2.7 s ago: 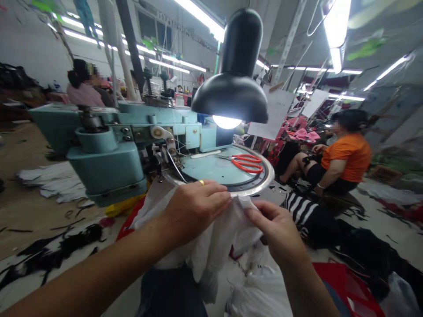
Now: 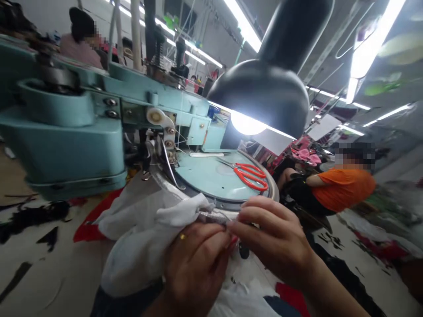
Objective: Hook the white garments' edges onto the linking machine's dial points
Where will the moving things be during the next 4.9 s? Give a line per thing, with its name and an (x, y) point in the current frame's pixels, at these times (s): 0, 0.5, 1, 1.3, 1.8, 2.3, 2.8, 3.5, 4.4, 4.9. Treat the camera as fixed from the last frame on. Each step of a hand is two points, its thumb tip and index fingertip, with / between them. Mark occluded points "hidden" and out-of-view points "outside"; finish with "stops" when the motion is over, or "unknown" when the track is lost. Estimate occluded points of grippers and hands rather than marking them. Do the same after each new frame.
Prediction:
white knit garment: (155, 251) (155, 246) (152, 245) (151, 246) (150, 245) stops
left hand: (228, 238)/(233, 238) (224, 235)/(230, 231) (223, 233)/(228, 233) (227, 235)/(230, 233) (222, 233)/(227, 230) (220, 230)/(224, 228) (225, 235)/(230, 227) (225, 234)/(229, 232) (223, 232)/(225, 227) (223, 232)/(226, 231)
right hand: (240, 233)/(228, 230) (241, 232)/(236, 230) (240, 229)/(235, 228) (242, 230)/(235, 231) (240, 224)/(236, 232) (235, 224)/(233, 227) (242, 232)/(231, 230) (242, 232)/(231, 232) (238, 229)/(232, 230) (237, 223)/(231, 230)

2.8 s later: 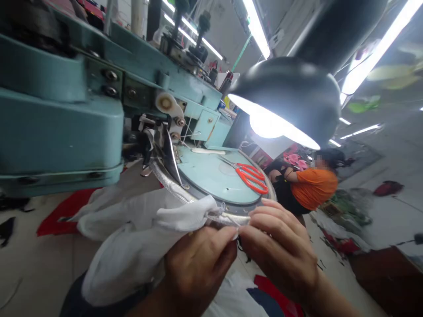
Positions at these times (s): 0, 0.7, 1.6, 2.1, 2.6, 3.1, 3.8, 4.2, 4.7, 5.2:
right hand: (251, 238)/(241, 236) (251, 239)/(240, 237) (246, 234)/(241, 236) (244, 227)/(241, 236) (247, 235)/(238, 237) (246, 235)/(239, 239) (244, 233)/(239, 238) stops

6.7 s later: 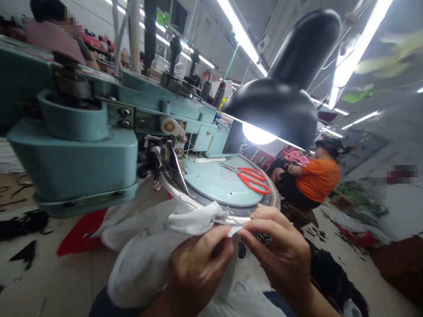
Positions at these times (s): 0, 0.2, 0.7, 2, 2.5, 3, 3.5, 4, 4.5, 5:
white knit garment: (160, 253) (160, 251) (160, 249) (159, 247) (159, 247) (208, 284) (215, 285) (216, 284) (221, 284) (224, 284)
left hand: (225, 233)/(229, 232) (226, 234)/(227, 233) (224, 234)/(226, 232) (222, 230)/(223, 230) (223, 227)/(218, 232) (221, 227)/(227, 222) (224, 232)/(224, 227) (220, 232)/(222, 230) (220, 226)/(226, 224) (226, 229)/(236, 225)
right hand: (245, 229)/(244, 232) (243, 229)/(244, 232) (240, 229)/(244, 231) (239, 229)/(244, 230) (237, 227)/(240, 229) (238, 228)/(237, 229) (238, 228)/(233, 227) (233, 226)/(233, 227) (235, 227)/(234, 226) (239, 227)/(239, 225)

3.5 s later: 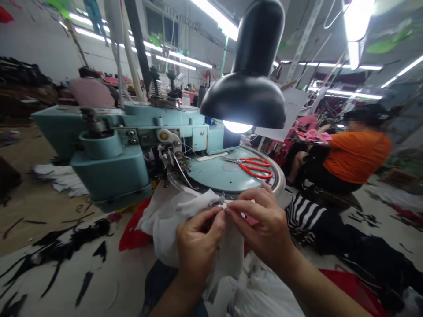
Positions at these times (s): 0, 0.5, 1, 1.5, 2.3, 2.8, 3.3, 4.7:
white knit garment: (217, 254) (217, 252) (219, 252) (221, 251) (225, 255) (226, 255) (229, 244) (233, 243)
left hand: (223, 215)/(224, 211) (219, 214)/(221, 213) (216, 209)/(221, 207) (222, 211)/(229, 206) (230, 210)/(233, 208) (226, 211)/(238, 216) (225, 209)/(236, 212) (224, 211)/(234, 209)
right hand: (232, 209)/(229, 209) (229, 208)/(229, 209) (231, 209)/(229, 208) (234, 208)/(234, 207) (242, 217)/(241, 215) (244, 213)/(240, 212) (243, 211)/(243, 203) (245, 214)/(244, 212)

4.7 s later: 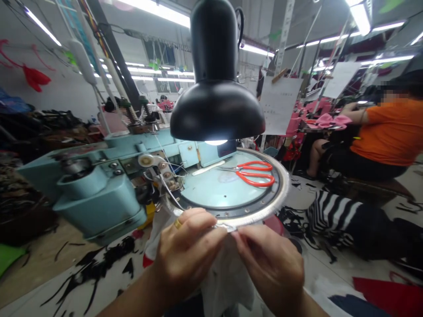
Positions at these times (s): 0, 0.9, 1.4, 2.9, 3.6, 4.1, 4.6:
white knit garment: (226, 277) (223, 277) (223, 278) (220, 279) (211, 296) (204, 286) (203, 282)
left hand: (217, 235)/(226, 233) (218, 237)/(229, 237) (221, 232)/(228, 226) (226, 233)/(229, 232) (188, 240)/(176, 234) (202, 246)/(200, 248) (201, 236)/(198, 234)
right hand: (241, 236)/(238, 236) (236, 233)/(234, 235) (236, 234)/(235, 234) (234, 232)/(233, 235) (239, 275)/(232, 280) (218, 247)/(212, 245) (213, 235)/(209, 242)

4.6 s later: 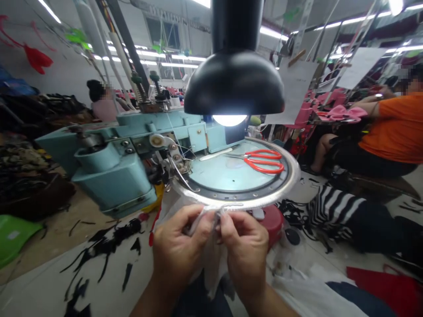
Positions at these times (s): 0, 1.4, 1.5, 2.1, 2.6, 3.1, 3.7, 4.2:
white knit garment: (211, 254) (216, 263) (217, 263) (206, 261) (209, 259) (210, 253) (211, 252) (214, 247)
left hand: (210, 214)/(206, 212) (216, 215)/(221, 217) (215, 216)/(219, 219) (206, 215)/(215, 209) (213, 219)/(219, 211) (215, 217)/(220, 208) (219, 210)/(220, 208) (220, 212)/(224, 208)
right hand: (221, 214)/(217, 220) (224, 220)/(221, 216) (225, 218)/(222, 216) (225, 226)/(219, 221) (226, 219)/(225, 221) (230, 218)/(230, 221) (230, 216)/(230, 218) (230, 217)/(228, 218)

